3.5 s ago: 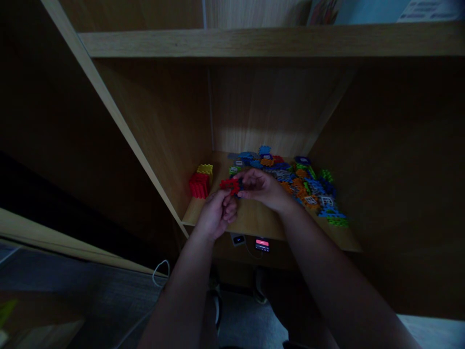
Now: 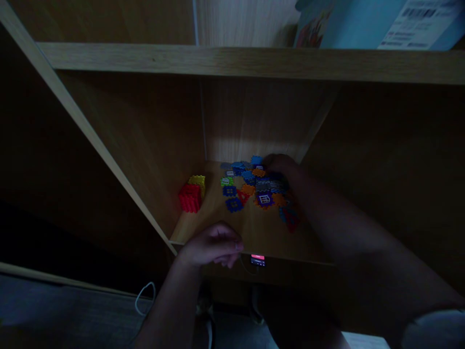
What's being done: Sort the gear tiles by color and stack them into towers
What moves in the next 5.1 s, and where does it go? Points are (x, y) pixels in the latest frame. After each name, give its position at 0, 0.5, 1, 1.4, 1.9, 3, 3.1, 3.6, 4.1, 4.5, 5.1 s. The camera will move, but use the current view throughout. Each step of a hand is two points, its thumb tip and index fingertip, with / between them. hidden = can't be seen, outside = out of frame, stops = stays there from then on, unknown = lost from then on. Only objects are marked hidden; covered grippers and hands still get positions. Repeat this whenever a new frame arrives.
red square gear tile: hidden hidden (264, 164) (234, 192) (219, 201) (216, 201) (215, 202) (220, 186) (190, 186) (190, 189) (189, 190)
left hand: (244, 246)/(230, 265) (244, 247)/(230, 264) (244, 238)/(232, 256) (223, 195)/(243, 209) (230, 203)/(229, 206) (210, 197)/(209, 210) (208, 197)/(208, 211) (215, 207)/(217, 236) (232, 233)/(220, 264) stops
right hand: (266, 172)/(264, 168) (264, 170)/(264, 165) (267, 157)/(269, 152) (236, 181)/(239, 175) (227, 195)/(224, 191) (224, 213)/(223, 196) (224, 215)/(221, 198) (224, 196)/(233, 185) (194, 195)/(202, 180) (193, 198)/(201, 182) (193, 199)/(198, 184)

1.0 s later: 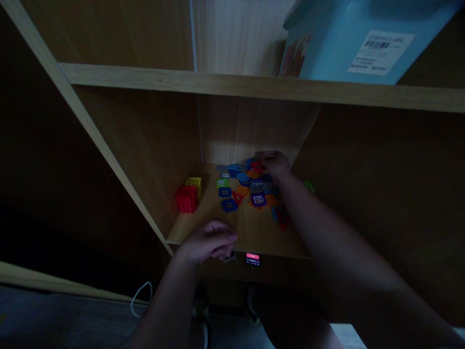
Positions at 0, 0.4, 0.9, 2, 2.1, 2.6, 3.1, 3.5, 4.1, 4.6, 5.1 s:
red square gear tile: (257, 167) (228, 193) (214, 201) (212, 201) (211, 202) (215, 187) (187, 188) stops
left hand: (238, 236)/(226, 253) (218, 196)/(237, 209) (225, 203)/(224, 206) (206, 197)/(205, 211) (204, 197)/(204, 211) (210, 207)/(212, 235) (226, 230)/(215, 261) (226, 230)/(218, 258) stops
right hand: (260, 159)/(262, 155) (230, 182)/(234, 177) (222, 195)/(219, 192) (219, 213)/(218, 197) (219, 214)/(217, 199) (219, 197)/(228, 186) (190, 196)/(198, 182) (190, 199)/(197, 184) (189, 200)/(195, 186) (193, 196)/(198, 187) (257, 187)/(261, 182)

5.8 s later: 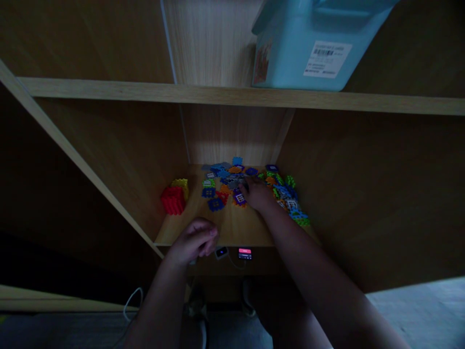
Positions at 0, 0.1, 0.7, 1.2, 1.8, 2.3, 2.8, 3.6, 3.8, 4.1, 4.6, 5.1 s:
right hand: (240, 185)/(245, 178) (238, 187)/(244, 179) (255, 178)/(268, 177) (249, 178)/(258, 178) (271, 173)/(269, 175) (270, 175)/(270, 176) (265, 172)/(268, 175) (259, 171)/(260, 173) (257, 171)/(257, 173) (259, 173)/(259, 171) (261, 170)/(263, 174) (260, 168)/(265, 176)

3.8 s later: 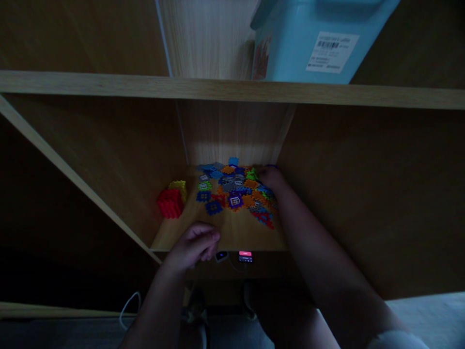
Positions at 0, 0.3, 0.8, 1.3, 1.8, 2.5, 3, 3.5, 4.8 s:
red square gear tile: hidden hidden hidden hidden hidden (247, 169) (252, 169) (255, 163) (203, 199)
left hand: (216, 233)/(205, 255) (216, 233)/(205, 256) (217, 232)/(205, 255) (217, 233)/(205, 255) (217, 232)/(205, 255) (217, 232)/(204, 254) (217, 232)/(205, 254) (219, 225)/(210, 246) (199, 205)/(196, 211)
right hand: (257, 172)/(257, 173) (259, 173)/(259, 171) (261, 171)/(264, 175) (260, 169)/(266, 176) (261, 174)/(265, 176) (255, 169)/(262, 176) (257, 171)/(255, 172) (262, 161)/(259, 159) (208, 207)/(206, 193)

